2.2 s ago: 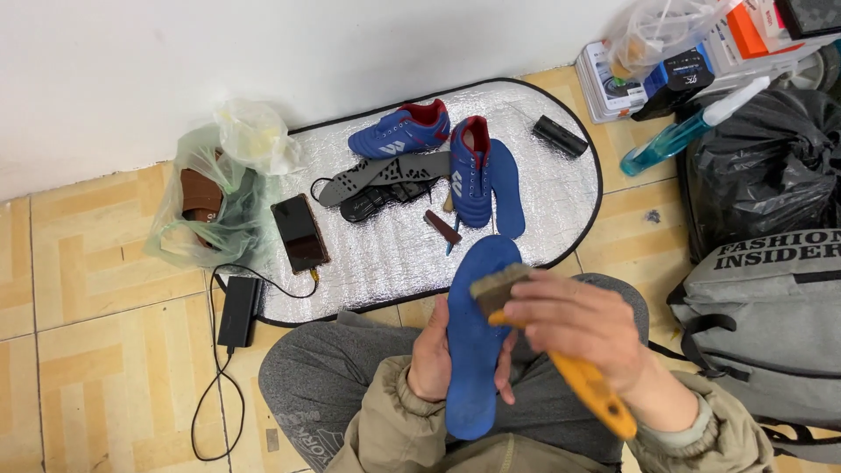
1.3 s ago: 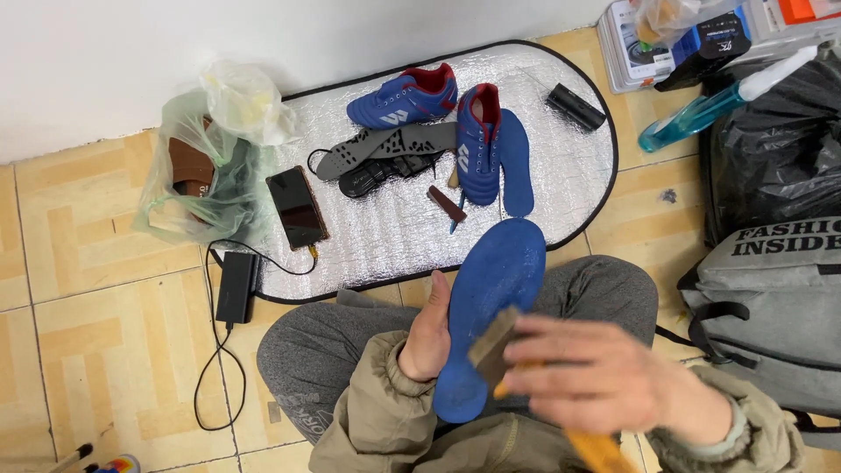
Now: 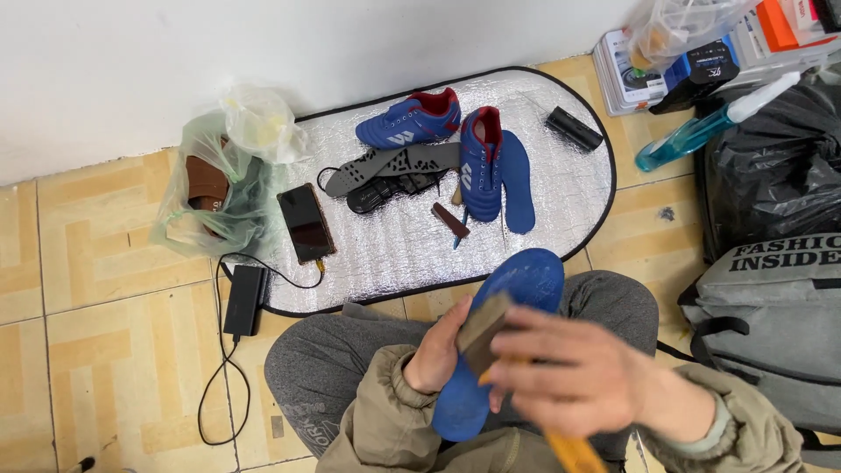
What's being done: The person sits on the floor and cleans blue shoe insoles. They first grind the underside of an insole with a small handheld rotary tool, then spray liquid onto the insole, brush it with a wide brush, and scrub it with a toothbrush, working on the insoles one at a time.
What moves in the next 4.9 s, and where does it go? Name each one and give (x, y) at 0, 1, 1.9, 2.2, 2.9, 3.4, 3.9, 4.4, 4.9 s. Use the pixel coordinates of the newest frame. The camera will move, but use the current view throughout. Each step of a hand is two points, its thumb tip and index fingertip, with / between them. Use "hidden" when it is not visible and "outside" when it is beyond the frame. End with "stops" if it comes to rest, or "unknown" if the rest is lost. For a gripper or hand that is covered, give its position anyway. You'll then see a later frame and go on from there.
blue insole: (493, 344) (509, 330) (504, 319) (497, 310) (476, 289) (471, 286) (470, 284) (439, 292) (373, 257)
wide brush with orange handle: (532, 388) outside (594, 296) (593, 351) (546, 397) (548, 320) (535, 357) (517, 333) (555, 189)
left hand: (465, 302)/(515, 311) (471, 288)/(539, 302) (466, 294)/(531, 296) (461, 289)/(521, 293) (435, 261)/(503, 258) (430, 260)/(495, 243) (412, 252)/(502, 252) (403, 261)/(452, 260) (324, 235)/(376, 222)
right hand: (524, 400)/(524, 392) outside (577, 295)/(578, 284) (550, 344)/(564, 328) (519, 401)/(522, 389) (521, 312)/(532, 308) (508, 345)/(512, 346) (509, 329)/(513, 324) (503, 209)/(510, 214)

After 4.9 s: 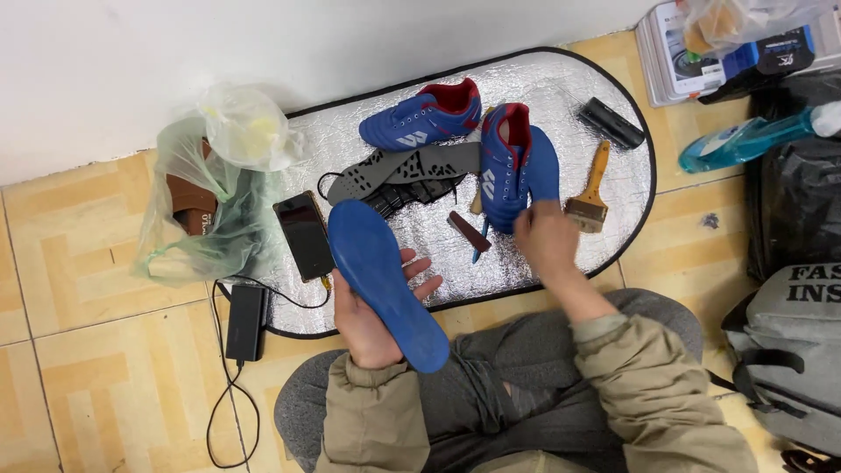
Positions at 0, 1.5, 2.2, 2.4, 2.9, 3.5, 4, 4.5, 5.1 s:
blue insole: (385, 285) (476, 350) (478, 347) (481, 348) (491, 354) (489, 381) (480, 380) (464, 358) (457, 358)
white and blue toothbrush: (484, 235) (527, 332) (542, 287) (539, 295) (598, 265) (567, 283) (515, 365) (594, 287) (621, 232)
left hand: (328, 263)/(387, 241) (436, 284)/(533, 300) (439, 295)/(524, 309) (441, 299)/(528, 315) (447, 299)/(545, 277) (470, 314)/(559, 306) (466, 314)/(556, 312) (432, 310)/(514, 279) (418, 308)/(504, 280)
right hand: (525, 212)/(532, 216) (583, 337)/(569, 321) (593, 297)/(585, 294) (592, 311)/(583, 300) (657, 248)/(653, 241) (663, 219)/(627, 242) (561, 322)/(566, 321) (694, 236)/(652, 250) (691, 199)/(693, 206)

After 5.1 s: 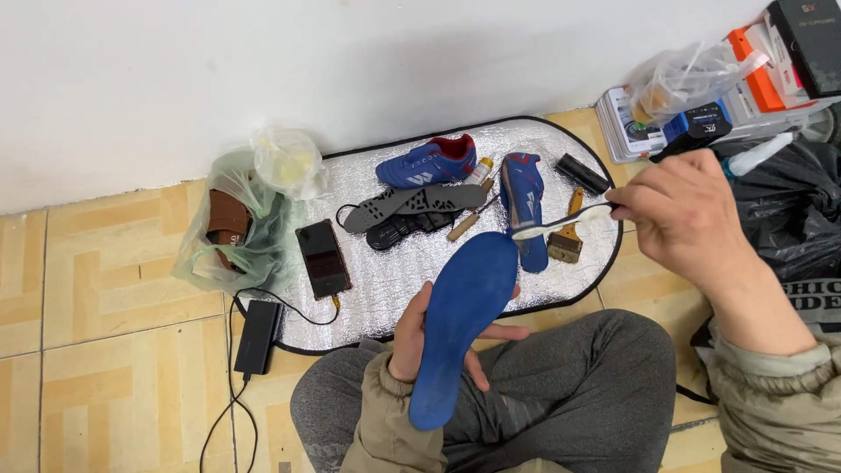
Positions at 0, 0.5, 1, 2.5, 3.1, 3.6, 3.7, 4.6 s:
blue insole: (459, 328) (461, 323) (458, 320) (471, 321) (468, 316) (475, 322) (471, 321) (471, 335)
white and blue toothbrush: (573, 219) (553, 269) (525, 316) (522, 304) (496, 368) (531, 284) (504, 315) (552, 255)
left hand: (429, 285)/(494, 269) (422, 277)/(495, 270) (416, 273)/(490, 264) (438, 273)/(501, 268) (430, 274)/(488, 255) (439, 290)/(475, 265) (434, 286)/(482, 258) (435, 294)/(488, 274)
right hand: (617, 198)/(618, 201) (587, 268)/(580, 270) (553, 309)/(548, 311) (559, 303)/(556, 316) (526, 369)/(522, 365) (567, 297)/(563, 290) (547, 319)/(538, 323) (583, 273)/(577, 263)

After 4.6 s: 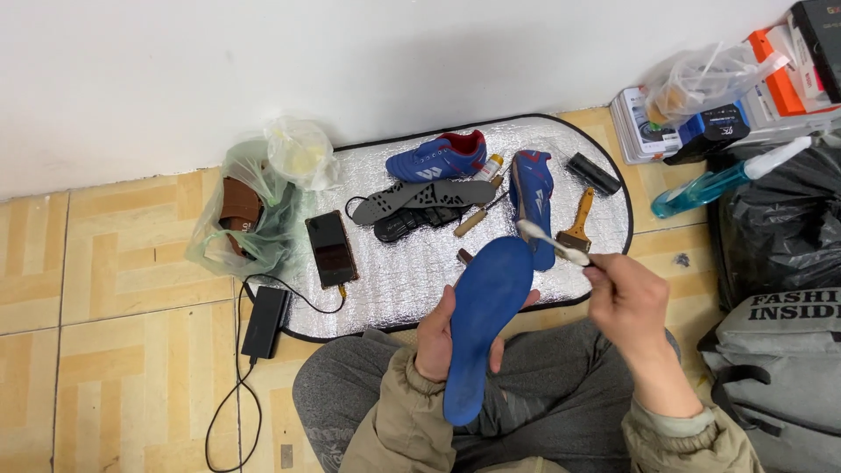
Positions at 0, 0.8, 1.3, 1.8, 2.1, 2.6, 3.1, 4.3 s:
blue insole: (480, 328) (472, 325) (468, 325) (476, 329) (475, 331) (462, 326) (477, 318) (452, 283)
white and blue toothbrush: (565, 251) (534, 297) (544, 281) (499, 313) (503, 311) (547, 283) (523, 330) (501, 350)
left hand: (444, 286)/(499, 268) (431, 273)/(498, 273) (434, 281)/(489, 265) (441, 287)/(494, 267) (443, 289)/(487, 262) (424, 285)/(488, 271) (439, 255)/(507, 274) (399, 248)/(459, 229)
right hand: (597, 270)/(591, 260) (569, 301)/(564, 316) (579, 295)/(570, 288) (531, 332)/(526, 321) (536, 330)/(531, 321) (584, 302)/(575, 291) (561, 320)/(560, 330) (524, 347)/(524, 347)

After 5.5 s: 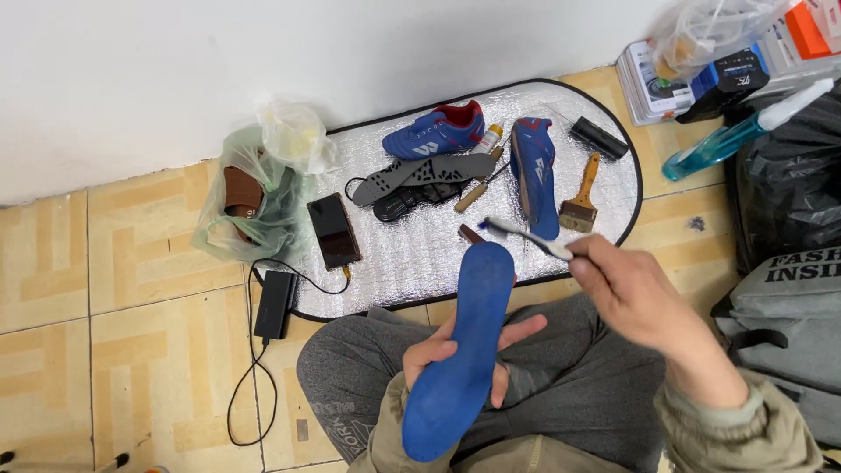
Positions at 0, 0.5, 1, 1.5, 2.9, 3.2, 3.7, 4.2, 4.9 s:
blue insole: (467, 352) (467, 362) (471, 363) (476, 365) (474, 296) (478, 294) (478, 292) (466, 291) (467, 302)
white and blue toothbrush: (540, 243) (535, 326) (557, 290) (557, 281) (487, 353) (489, 345) (523, 300) (510, 375) (543, 375)
left hand: (455, 349)/(503, 299) (461, 363)/(510, 295) (465, 365)/(510, 293) (468, 356)/(518, 290) (454, 269)/(465, 231) (459, 273)/(466, 229) (459, 274)/(473, 221) (448, 273)/(465, 224) (451, 283)/(466, 232)
right hand: (577, 266)/(566, 258) (582, 320)/(562, 320) (597, 284)/(586, 287) (602, 285)/(587, 278) (527, 361)/(510, 348) (524, 359)/(511, 343) (559, 318)/(549, 305) (543, 370)/(536, 367) (567, 374)/(557, 364)

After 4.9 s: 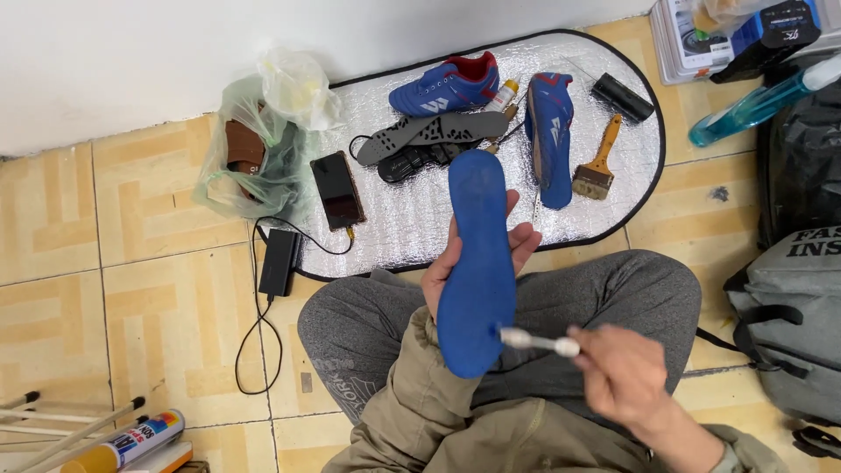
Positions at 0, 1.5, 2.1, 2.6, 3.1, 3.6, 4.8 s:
blue insole: (480, 265) (493, 268) (493, 272) (493, 268) (493, 277) (487, 310) (471, 315)
white and blue toothbrush: (553, 344) (503, 362) (494, 354) (520, 325) (565, 289) (558, 285) (601, 238)
left hand: (463, 244)/(483, 192) (475, 241)/(499, 190) (479, 242)/(500, 195) (476, 237)/(503, 194) (476, 244)/(500, 198) (488, 302)/(512, 231) (479, 307)/(532, 248)
right hand: (579, 345)/(569, 334) (538, 373)/(526, 353) (530, 356)/(521, 345) (554, 334)/(544, 320) (604, 293)/(589, 293) (606, 288)/(592, 283) (650, 220)/(623, 216)

